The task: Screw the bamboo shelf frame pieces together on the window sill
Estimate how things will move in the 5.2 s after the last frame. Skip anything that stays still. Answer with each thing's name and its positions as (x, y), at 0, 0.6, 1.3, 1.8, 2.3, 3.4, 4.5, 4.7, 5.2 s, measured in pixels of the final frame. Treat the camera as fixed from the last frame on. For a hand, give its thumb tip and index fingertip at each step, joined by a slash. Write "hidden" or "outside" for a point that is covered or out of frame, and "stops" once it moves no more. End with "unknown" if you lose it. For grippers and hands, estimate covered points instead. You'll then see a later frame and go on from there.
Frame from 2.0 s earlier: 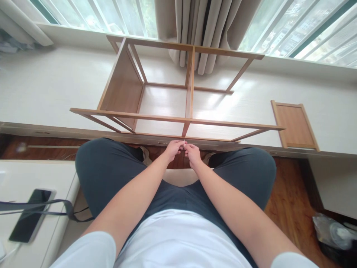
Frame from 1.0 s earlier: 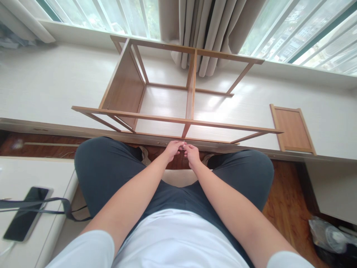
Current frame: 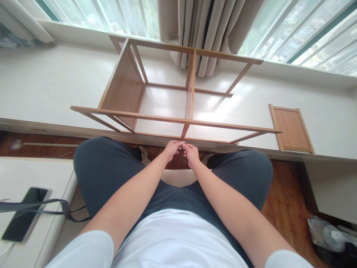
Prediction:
right hand: (183, 145)/(183, 147) (183, 145)/(183, 146) (182, 145)/(182, 147) (179, 146)/(181, 148) (178, 148)/(179, 151) stops

